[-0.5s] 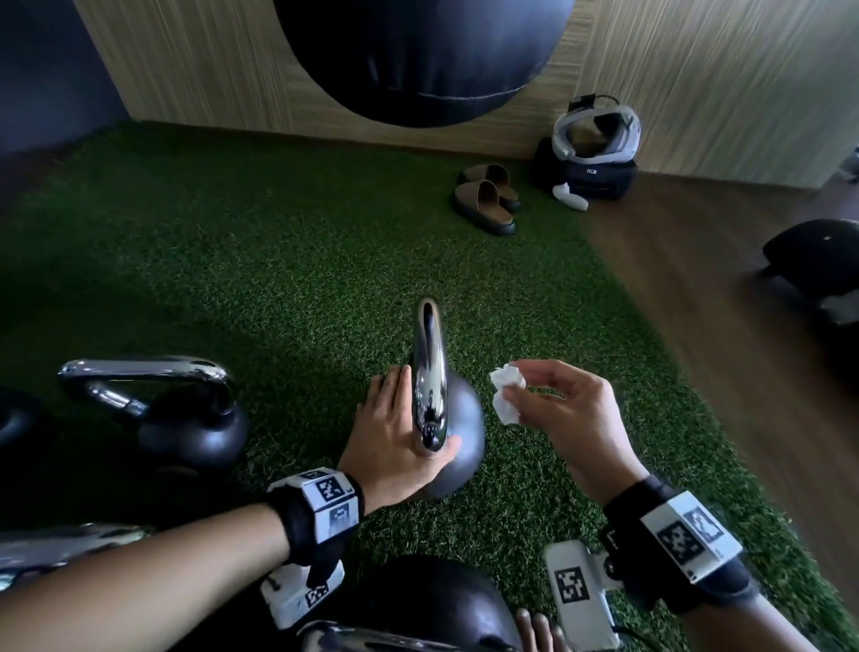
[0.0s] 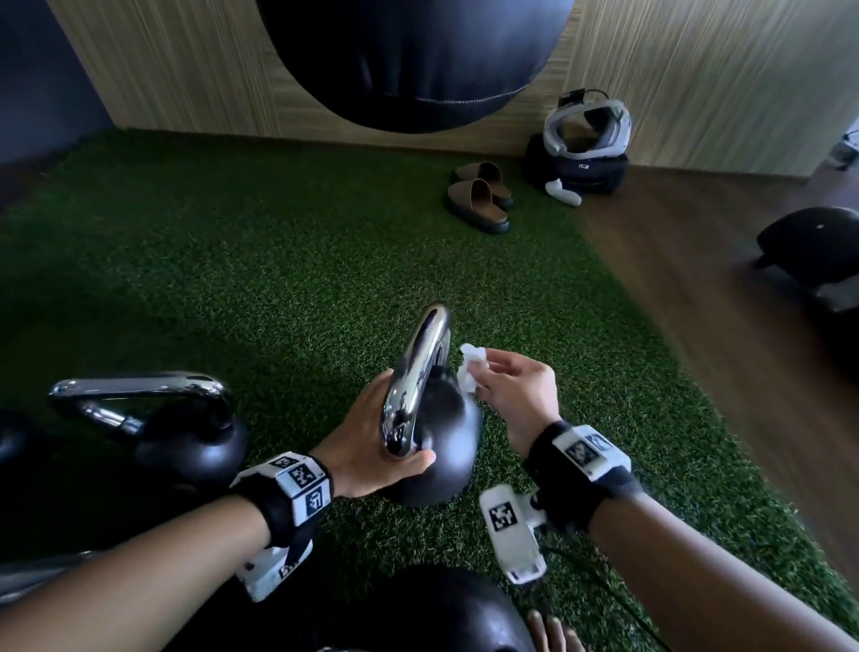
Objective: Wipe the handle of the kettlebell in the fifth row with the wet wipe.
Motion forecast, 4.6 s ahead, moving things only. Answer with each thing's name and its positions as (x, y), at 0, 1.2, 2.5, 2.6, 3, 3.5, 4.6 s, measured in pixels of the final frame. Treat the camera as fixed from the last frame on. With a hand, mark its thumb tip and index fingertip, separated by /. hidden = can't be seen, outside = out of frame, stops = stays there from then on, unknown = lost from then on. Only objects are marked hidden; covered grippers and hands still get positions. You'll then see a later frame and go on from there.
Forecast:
white wet wipe: (470, 367) (434, 343) (433, 436) (427, 440) (424, 427) (443, 350) hidden
left hand: (435, 457)/(424, 369) (435, 471)/(424, 366) (438, 479)/(421, 366) (436, 479)/(419, 366) (432, 476)/(415, 360) (434, 471)/(425, 383) (433, 480)/(427, 413)
right hand: (470, 363)/(479, 355) (449, 345)/(448, 337) (417, 418)/(409, 415) (415, 426)/(406, 427) (422, 423)/(418, 422) (427, 366)/(428, 348) (436, 352)/(444, 349)

